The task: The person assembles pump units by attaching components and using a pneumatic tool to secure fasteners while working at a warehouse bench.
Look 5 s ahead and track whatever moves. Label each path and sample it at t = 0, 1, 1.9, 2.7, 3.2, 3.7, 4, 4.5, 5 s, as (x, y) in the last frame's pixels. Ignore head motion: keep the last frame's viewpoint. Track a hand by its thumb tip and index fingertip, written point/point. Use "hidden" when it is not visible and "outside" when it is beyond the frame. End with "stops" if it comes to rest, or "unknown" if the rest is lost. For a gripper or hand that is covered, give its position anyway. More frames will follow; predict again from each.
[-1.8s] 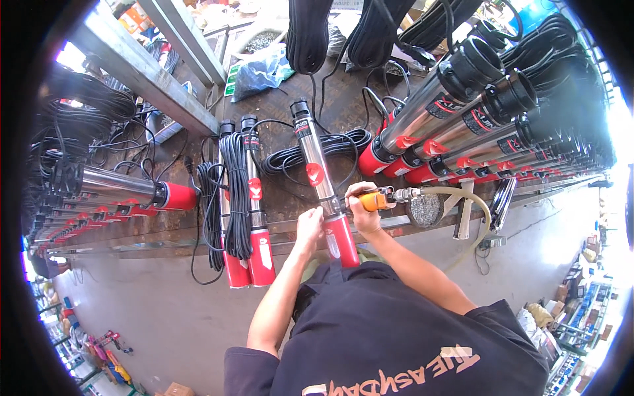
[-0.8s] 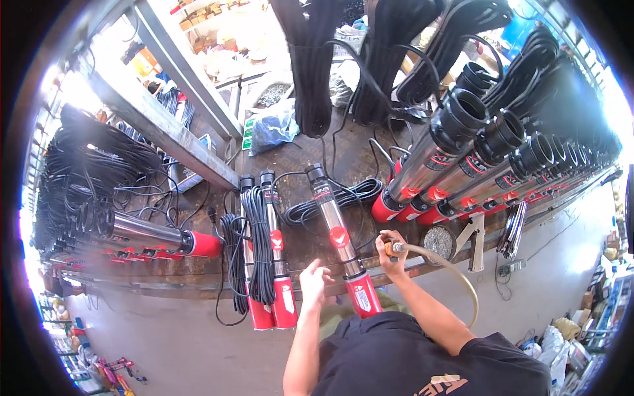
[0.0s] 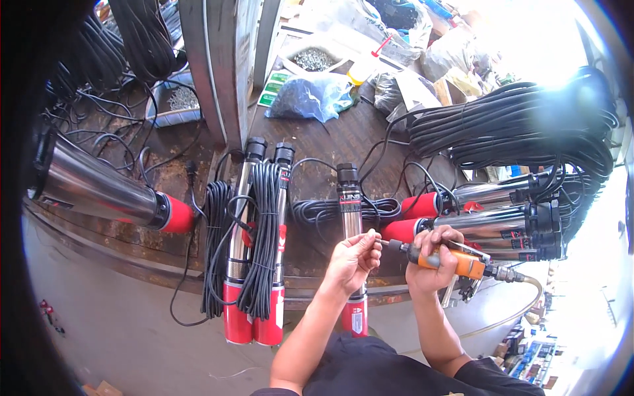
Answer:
steel pump with red base: (353, 233) (353, 233) (353, 233) (353, 233) (360, 252) (359, 252) (356, 253) (324, 263) (338, 278)
orange pneumatic screwdriver: (451, 261) (406, 178) (414, 198) (398, 175) (385, 170) (383, 164) (423, 242) (382, 280) (403, 286)
left hand: (370, 234)/(377, 235) (357, 200)/(361, 195) (346, 199)/(352, 203) (349, 188)/(355, 186) (374, 280)/(343, 260) (372, 276)/(343, 259) (369, 277)/(340, 260) (332, 279)/(297, 262) (335, 285)/(309, 272)
right hand: (445, 249)/(447, 233) (383, 169)/(386, 164) (396, 192)/(397, 181) (373, 171)/(375, 163) (360, 172)/(361, 166) (360, 165)/(361, 158) (411, 224)/(415, 213) (390, 281)/(378, 272) (379, 297)/(371, 297)

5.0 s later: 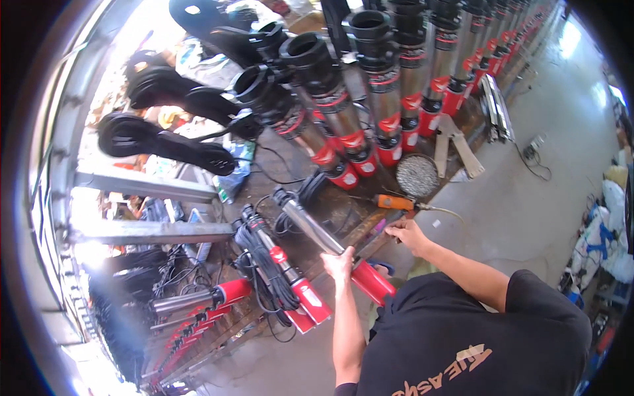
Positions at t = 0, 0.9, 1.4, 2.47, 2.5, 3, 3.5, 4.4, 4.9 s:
narrow steel cable guard strip: hidden hidden hidden hidden hidden (493, 111) (416, 223) (365, 226) (334, 211)
left hand: (351, 248)/(331, 253) (328, 273)/(319, 275) (333, 277)/(324, 279) (331, 280)/(326, 280) (332, 280)/(326, 280) (345, 264)/(337, 260) (419, 232)/(413, 222) (335, 209)/(322, 212) (270, 182)/(273, 184)
right hand: (386, 229)/(384, 233) (487, 115)/(489, 118) (487, 113)/(489, 115) (488, 110)/(486, 111) (487, 110)/(486, 111) (493, 114)/(498, 121) (437, 208)/(430, 214) (372, 245)/(377, 235) (339, 230)/(343, 228)

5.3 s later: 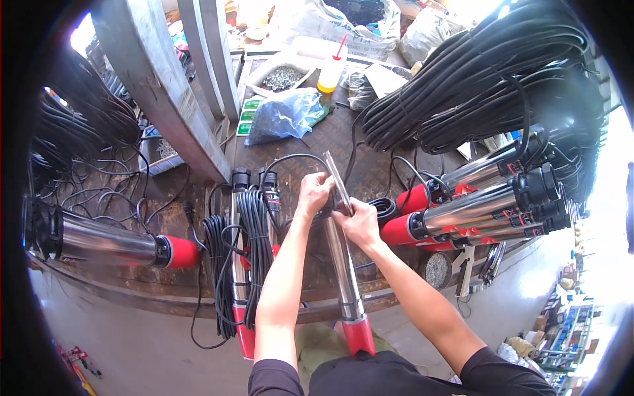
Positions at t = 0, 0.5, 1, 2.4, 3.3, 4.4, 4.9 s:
steel pump with red base: (342, 265) (344, 269) (336, 267) (333, 278) (350, 280) (345, 280) (341, 280)
narrow steel cable guard strip: (340, 185) (354, 223) (338, 243) (338, 262) (344, 250) stops
left hand: (332, 180)/(333, 180) (330, 174)/(334, 183) (328, 174)/(330, 182) (335, 225)/(315, 229) (345, 227)/(319, 216) (343, 226)/(321, 211) (341, 225)/(318, 211)
right hand: (336, 213)/(344, 213) (359, 243)/(362, 232) (339, 263)/(349, 242) (434, 272)/(438, 271) (347, 219)/(346, 217) (344, 199)/(342, 198) (330, 209)/(339, 209)

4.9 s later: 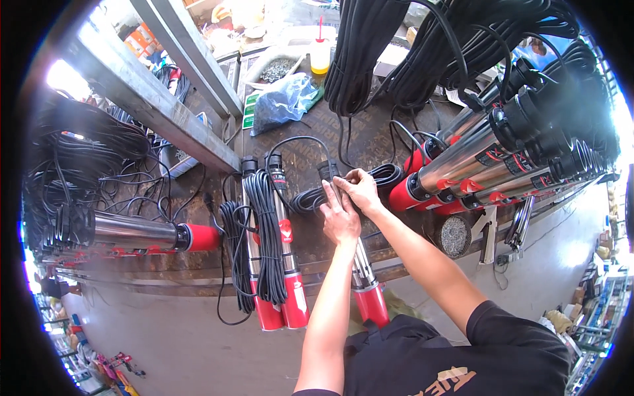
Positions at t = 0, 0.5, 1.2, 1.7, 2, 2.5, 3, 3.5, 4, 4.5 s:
orange pneumatic screwdriver: hidden (428, 248) (393, 223) (358, 159) (356, 157) (356, 157) (360, 162) (363, 162) (357, 162) (356, 160)
left hand: (346, 194)/(323, 183) (345, 195)/(324, 182) (340, 205)/(334, 184) (349, 195)/(328, 182) (349, 195)/(328, 182) (349, 195)/(328, 182) (349, 195)/(328, 182) (349, 197)/(326, 183) (355, 195)/(334, 180) (356, 194)/(335, 179)
right hand: (336, 180)/(347, 180) (426, 233)/(414, 239) (352, 215)/(363, 195) (352, 151)/(354, 142) (350, 152)/(354, 143) (349, 154)/(352, 147) (351, 156)/(353, 154) (347, 158)/(350, 151) (349, 154)/(349, 145) (348, 155)/(350, 143)

